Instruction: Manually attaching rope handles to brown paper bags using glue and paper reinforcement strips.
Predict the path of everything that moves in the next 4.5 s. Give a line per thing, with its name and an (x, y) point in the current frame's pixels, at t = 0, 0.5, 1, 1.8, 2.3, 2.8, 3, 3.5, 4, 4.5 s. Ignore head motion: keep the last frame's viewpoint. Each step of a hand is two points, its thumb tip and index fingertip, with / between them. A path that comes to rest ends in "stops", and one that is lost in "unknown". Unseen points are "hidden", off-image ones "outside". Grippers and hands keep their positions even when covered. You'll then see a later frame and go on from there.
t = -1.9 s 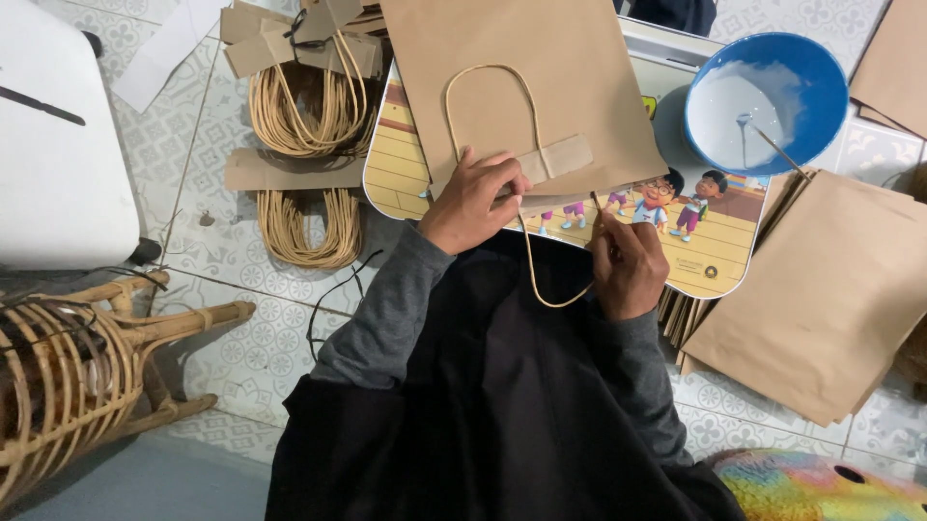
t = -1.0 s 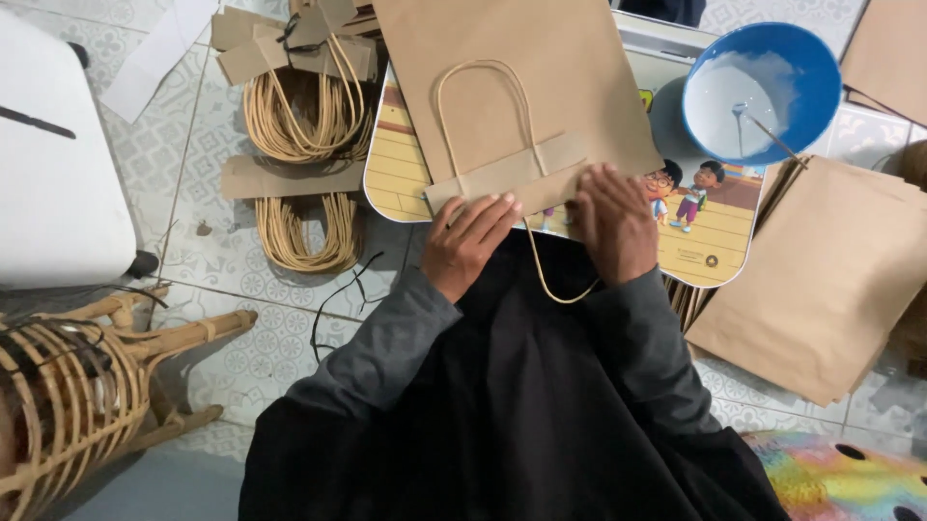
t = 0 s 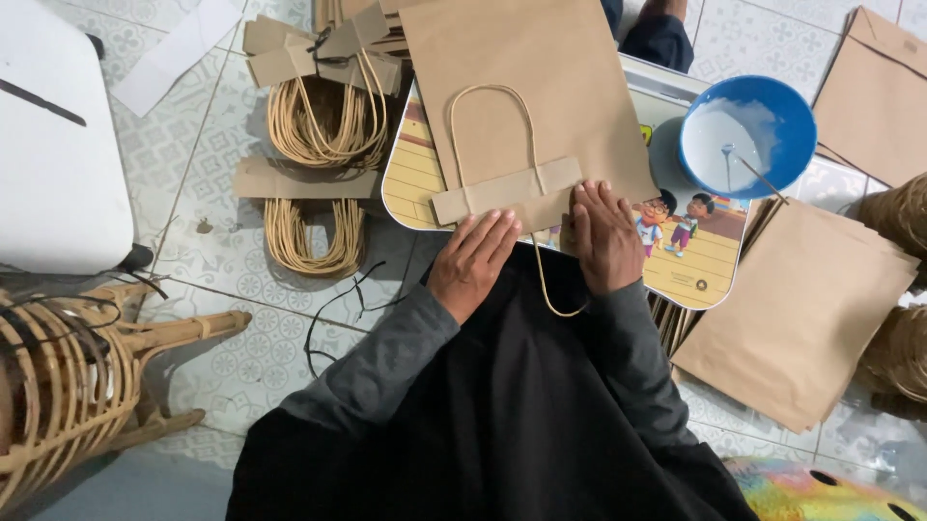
brown paper bag: (521, 98) (515, 125) (509, 164) (501, 145) (490, 150) (593, 156) (501, 170) (490, 153) stops
rope handle with paper strip: (558, 300) (596, 285) (595, 336) (644, 328) (684, 304) (807, 231) (641, 268) (684, 203) stops
rope handle with paper strip: (497, 148) (494, 164) (497, 195) (486, 191) (486, 206) (124, 142) (404, 127) (536, 176) (540, 170) (547, 175)
thin glue brush: (755, 174) (755, 174) (755, 174) (755, 174) (755, 174) (755, 174) (755, 174) (755, 174) (756, 152) (750, 143)
left hand: (501, 244)/(521, 222) (492, 244)/(518, 231) (470, 269)/(485, 219) (471, 260)/(489, 264) (487, 282)/(494, 277) (55, 409)/(39, 331) (382, 228)/(407, 224) (527, 272)/(564, 237) (526, 255)/(547, 227) (513, 257)/(509, 216)
right hand: (576, 210)/(577, 183) (615, 242)/(606, 204) (622, 227)/(610, 221) (637, 218)/(627, 212) (628, 222)/(635, 217) (594, 271)/(590, 263) (551, 287)/(548, 283) (590, 299)/(579, 296) (768, 177)/(775, 179) (756, 161)/(764, 159)

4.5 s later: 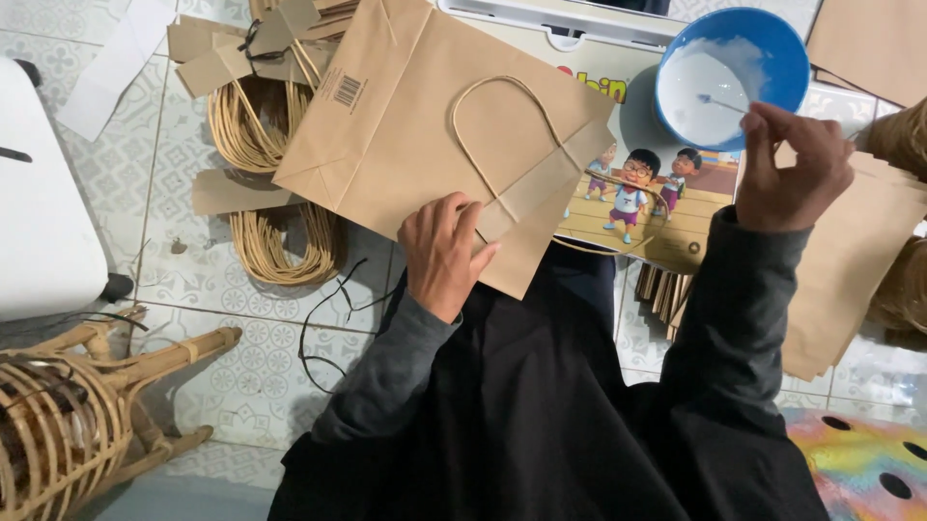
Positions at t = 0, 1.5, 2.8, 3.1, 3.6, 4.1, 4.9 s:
thin glue brush: (731, 107) (536, 232) (601, 201) (548, 233) (600, 204) (584, 209) (531, 246)
right hand: (748, 111)/(756, 108) (549, 243)/(551, 240) (615, 215)/(606, 211) (571, 243)/(574, 236) (614, 217)/(617, 212) (609, 215)/(618, 214) (551, 256)/(554, 252)

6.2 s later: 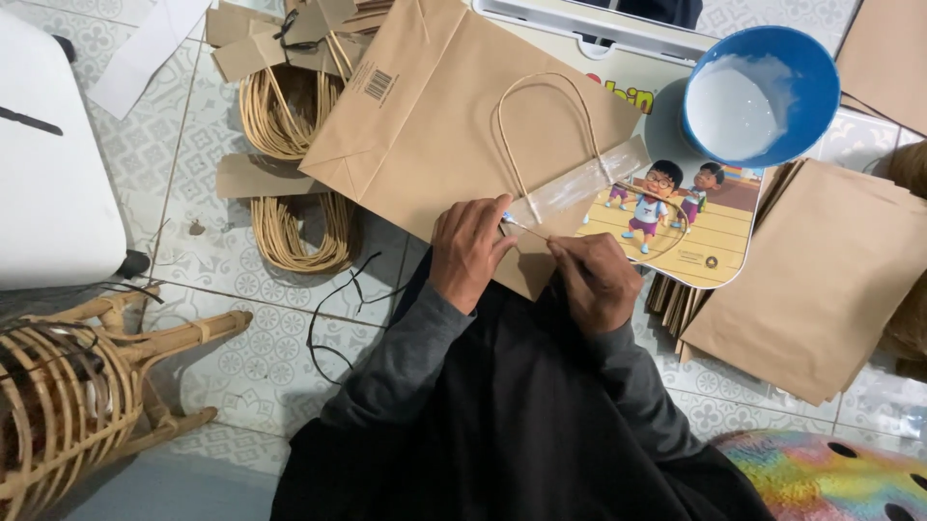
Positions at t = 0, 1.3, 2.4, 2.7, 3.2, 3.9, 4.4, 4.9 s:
brown paper bag: (469, 137) (473, 138) (488, 144) (474, 144) (529, 94) (539, 83) (546, 94) (544, 107)
rope handle with paper strip: (665, 224) (665, 224) (665, 224) (665, 224) (583, 313) (601, 314) stops
rope handle with paper strip: (553, 148) (557, 149) (720, 286) (860, 398) (853, 418) (583, 317) (588, 265) (567, 297)
thin glue brush: (532, 233) (582, 220) (756, 167) stops
left hand: (520, 235)/(509, 192) (519, 236)/(511, 195) (570, 305)/(593, 254) (541, 288)/(556, 217) (500, 244)/(530, 200) (506, 201)/(528, 181) (513, 209)/(535, 187) (501, 229)/(518, 197)
right hand: (551, 245)/(554, 241) (605, 232)/(605, 234) (784, 254)/(798, 271) (916, 313)/outside (889, 318)/(895, 315) (611, 298)/(618, 282) (611, 249)/(610, 232) (601, 248)/(599, 235)

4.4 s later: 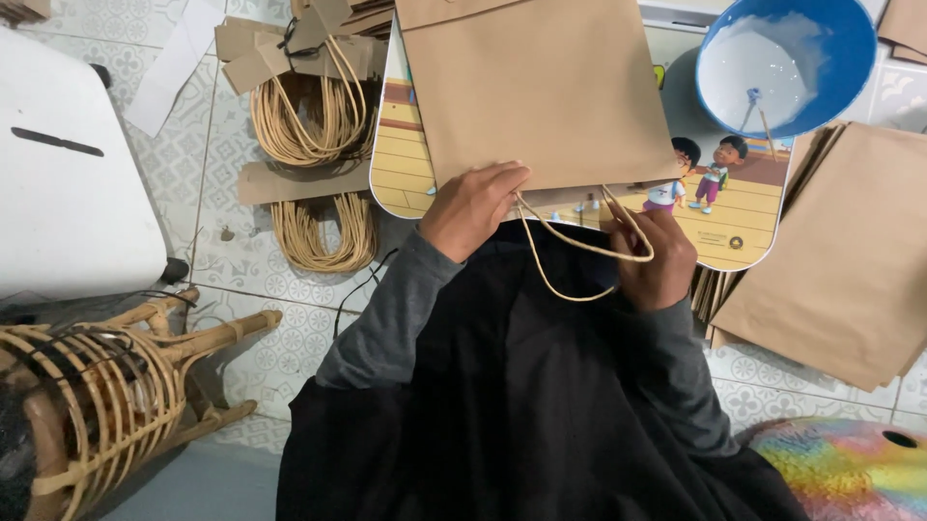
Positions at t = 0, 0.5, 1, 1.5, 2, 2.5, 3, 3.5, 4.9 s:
brown paper bag: (536, 72) (539, 86) (538, 84) (536, 87) (537, 87) (536, 88) (536, 87) (540, 86) (496, 111)
rope handle with paper strip: (574, 287) (574, 287) (574, 287) (574, 287) (574, 287) (574, 287) (574, 287) (574, 287) (632, 343)
rope handle with paper strip: (594, 243) (574, 278) (576, 275) (574, 277) (574, 278) (574, 279) (572, 278) (543, 273) (637, 319)
left hand: (511, 192)/(531, 169) (504, 214)/(517, 180) (500, 209)/(518, 175) (500, 214)/(516, 178) (500, 214)/(515, 178) (500, 213)/(515, 178) (499, 213)/(517, 177) (497, 211)/(519, 175) (492, 206)/(500, 195)
right hand: (618, 225)/(614, 208) (606, 225)/(604, 211) (608, 226)/(604, 216) (604, 231)/(601, 216) (601, 235)/(599, 217) (601, 237)/(598, 220) (596, 236)/(597, 218) (548, 229)/(542, 202) (641, 189)/(620, 169)

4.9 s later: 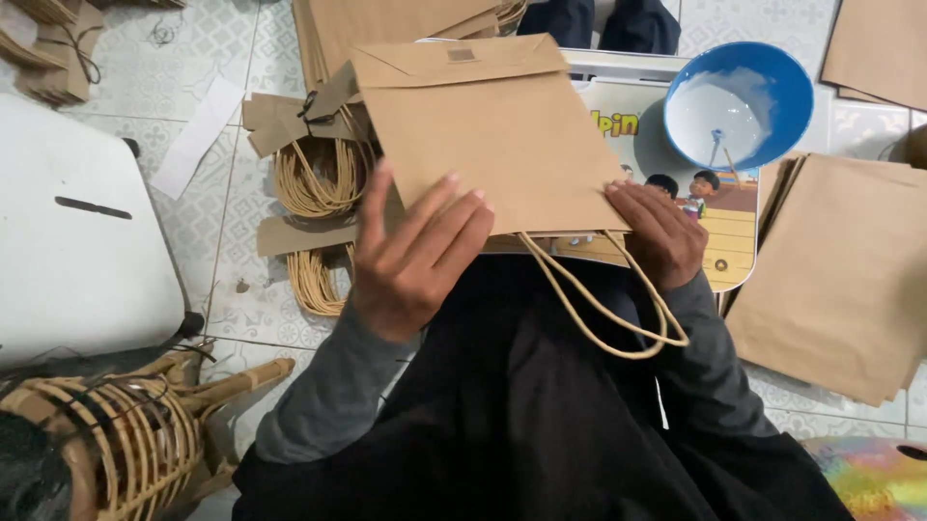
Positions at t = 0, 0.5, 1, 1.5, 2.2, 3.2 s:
brown paper bag: (485, 137) (496, 143) (503, 161) (498, 161) (461, 181) outside
rope handle with paper strip: (616, 330) (705, 209) (685, 212) (689, 213) (677, 215) hidden
rope handle with paper strip: (623, 316) (715, 203) (690, 207) (694, 208) (680, 209) hidden
left hand: (485, 217)/(491, 207) (609, 292)/(597, 236) (604, 235)/(601, 192) (644, 186)/(622, 124) (307, 267)/(291, 229) (393, 34)/outside
right hand: (621, 204)/(600, 187) (573, 265)/(567, 261) (570, 265)/(568, 269) (577, 264)/(565, 258) (561, 279)/(568, 273) (571, 0)/outside

